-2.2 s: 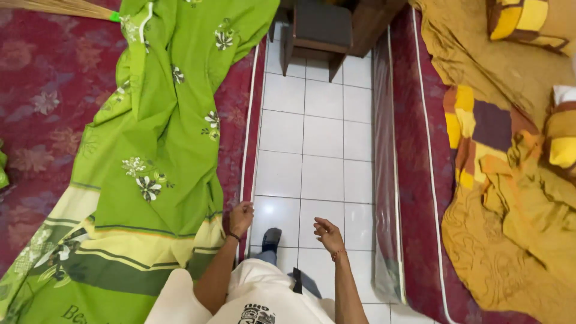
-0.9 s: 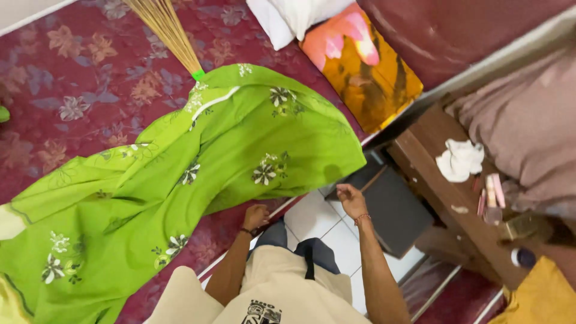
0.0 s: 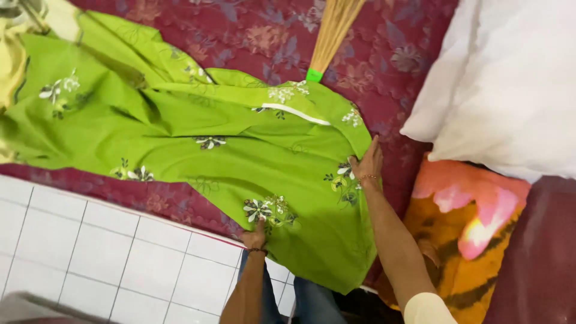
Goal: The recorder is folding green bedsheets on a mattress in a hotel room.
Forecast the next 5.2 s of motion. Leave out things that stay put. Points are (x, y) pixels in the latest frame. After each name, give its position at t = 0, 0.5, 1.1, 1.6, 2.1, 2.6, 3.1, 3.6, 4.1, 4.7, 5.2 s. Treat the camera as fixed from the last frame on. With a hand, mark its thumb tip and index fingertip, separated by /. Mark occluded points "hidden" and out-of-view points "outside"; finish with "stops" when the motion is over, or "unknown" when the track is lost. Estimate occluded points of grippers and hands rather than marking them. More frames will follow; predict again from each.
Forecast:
large green floral bedsheet with yellow stripe: (180, 144) (185, 159) (212, 158) (243, 152) (293, 180) (284, 174) (301, 154) (278, 146) (228, 139) (202, 114) (195, 106)
left hand: (261, 217)/(239, 233) (286, 293)/(284, 287) (322, 301)/(318, 298) (344, 262)/(331, 256) (473, 171)/(469, 173) (466, 119)/(467, 128) (448, 97)/(441, 106) (471, 136)/(464, 139) (433, 187)/(413, 186) (153, 88)/(155, 87) (196, 43)/(199, 25)
right hand: (352, 156)/(375, 135) (443, 141)/(444, 143) (466, 179)/(472, 177) (460, 215)/(470, 209) (458, 256)/(474, 243) (403, 298)/(409, 281) (447, 316)/(472, 311) (446, 306)/(451, 310) (431, 278)/(462, 277) (250, 82)/(256, 76) (238, 31)/(240, 36)

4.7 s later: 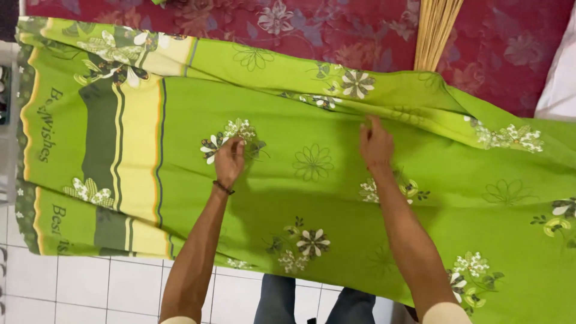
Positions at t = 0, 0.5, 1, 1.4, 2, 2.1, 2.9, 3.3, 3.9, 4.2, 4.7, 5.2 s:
large green floral bedsheet with yellow stripe: (301, 167) (288, 156) (297, 150) (299, 151) (284, 184) (284, 184) (284, 184) (284, 184) (284, 184) (284, 184) (284, 184) (200, 204)
left hand: (244, 142)/(244, 140) (284, 82)/(286, 61) (271, 77)/(271, 45) (279, 141)/(272, 117) (248, 199)/(240, 184) (238, 218)/(231, 205) (115, 283)/(115, 272) (6, 278)/(13, 266) outside outside outside (57, 77)/(66, 70)
right hand: (364, 128)/(369, 120) (343, 67)/(343, 72) (368, 88)/(386, 61) (426, 112)/(452, 98) (287, 231)/(290, 218) (276, 244)/(278, 231) (172, 286)/(175, 277) (97, 251)/(101, 243) (73, 197)/(77, 193) (48, 182)/(53, 178) (36, 168)/(45, 163) (49, 145)/(52, 142)

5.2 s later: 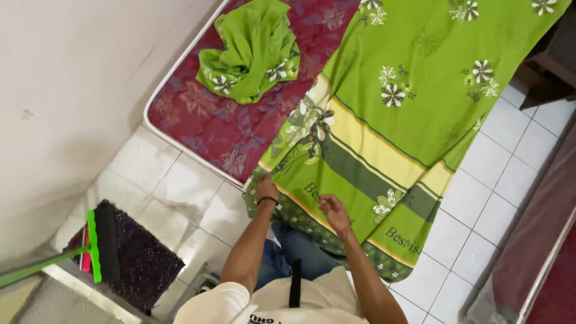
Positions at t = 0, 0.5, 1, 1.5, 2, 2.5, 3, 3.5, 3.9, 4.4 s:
large green floral bedsheet with yellow stripe: (414, 86) (405, 87) (398, 81) (413, 93) (406, 78) (399, 72) (391, 75) (403, 84) (394, 76) (400, 69)
left hand: (273, 182)/(270, 176) (276, 185)/(272, 183) (271, 181)/(266, 181) (273, 185)/(266, 178) (273, 165)/(271, 164) (261, 152)/(256, 148) (250, 149)/(240, 145) (249, 134)/(239, 127) (257, 146)/(247, 141) (257, 129)/(252, 135)
right hand: (322, 200)/(320, 199) (305, 166)/(304, 163) (284, 135)/(301, 134) (290, 147)/(302, 139) (328, 180)/(336, 178) (398, 216)/(409, 222) (419, 227)/(423, 227) (419, 257)/(422, 259) (418, 250)/(423, 254) (389, 210)/(391, 209)

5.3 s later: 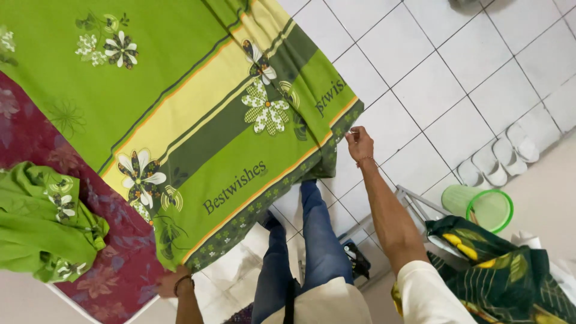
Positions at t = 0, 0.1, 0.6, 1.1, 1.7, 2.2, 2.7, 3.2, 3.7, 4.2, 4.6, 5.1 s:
large green floral bedsheet with yellow stripe: (157, 72) (155, 75) (163, 73) (166, 79) (174, 85) (172, 100) (181, 164) (180, 219) (209, 197) (255, 152) (256, 166) (257, 180)
left hand: (180, 259)/(170, 269) (193, 245)/(170, 245) (233, 201)/(201, 200) (236, 205)/(203, 203) (240, 201)/(207, 199) (225, 215)/(203, 215) (316, 271)/(321, 272) (249, 319)/(271, 280) (328, 260)/(330, 244) (284, 253)/(289, 245) (257, 303)/(254, 290) (307, 275)/(289, 260)
right hand: (346, 133)/(350, 132) (343, 136)/(349, 136) (402, 118)/(402, 125) (363, 116)/(364, 118) (375, 173)/(378, 162) (393, 210)/(398, 192) (365, 250)/(350, 202) (330, 298)/(326, 231) (380, 302)/(388, 230) (572, 178)/(554, 185) outside (421, 235)/(408, 235)

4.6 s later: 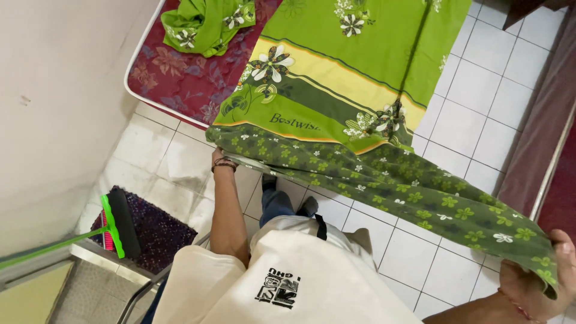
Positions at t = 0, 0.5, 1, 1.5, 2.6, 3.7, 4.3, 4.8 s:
large green floral bedsheet with yellow stripe: (351, 59) (357, 49) (375, 40) (373, 43) (352, 59) (371, 49) (388, 61) (378, 70)
left hand: (221, 141)/(228, 134) (290, 138)/(291, 122) (302, 146)/(304, 132) (268, 136)/(275, 135) (185, 126)/(181, 116) (187, 100)/(185, 98) (188, 100)/(186, 94) (214, 160)/(220, 162)
right hand: (567, 253)/(546, 240) (377, 179)/(371, 174) (347, 165)/(349, 153) (379, 158)/(383, 149) (493, 223)/(494, 215) (444, 221)/(438, 223) (474, 300)/(485, 292) outside/(483, 317)

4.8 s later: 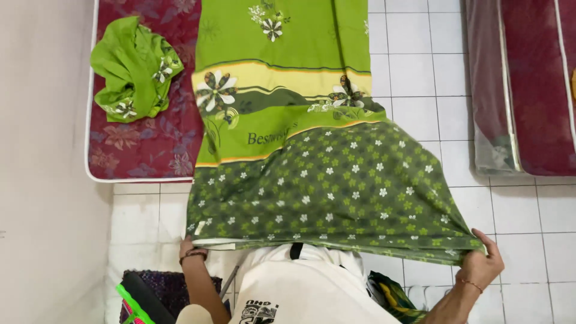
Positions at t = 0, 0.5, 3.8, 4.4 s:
large green floral bedsheet with yellow stripe: (284, 81) (291, 78) outside outside
left hand: (184, 231)/(191, 229) (175, 217)/(186, 210) outside outside
right hand: (477, 250)/(479, 231) (464, 267)/(466, 260) outside outside

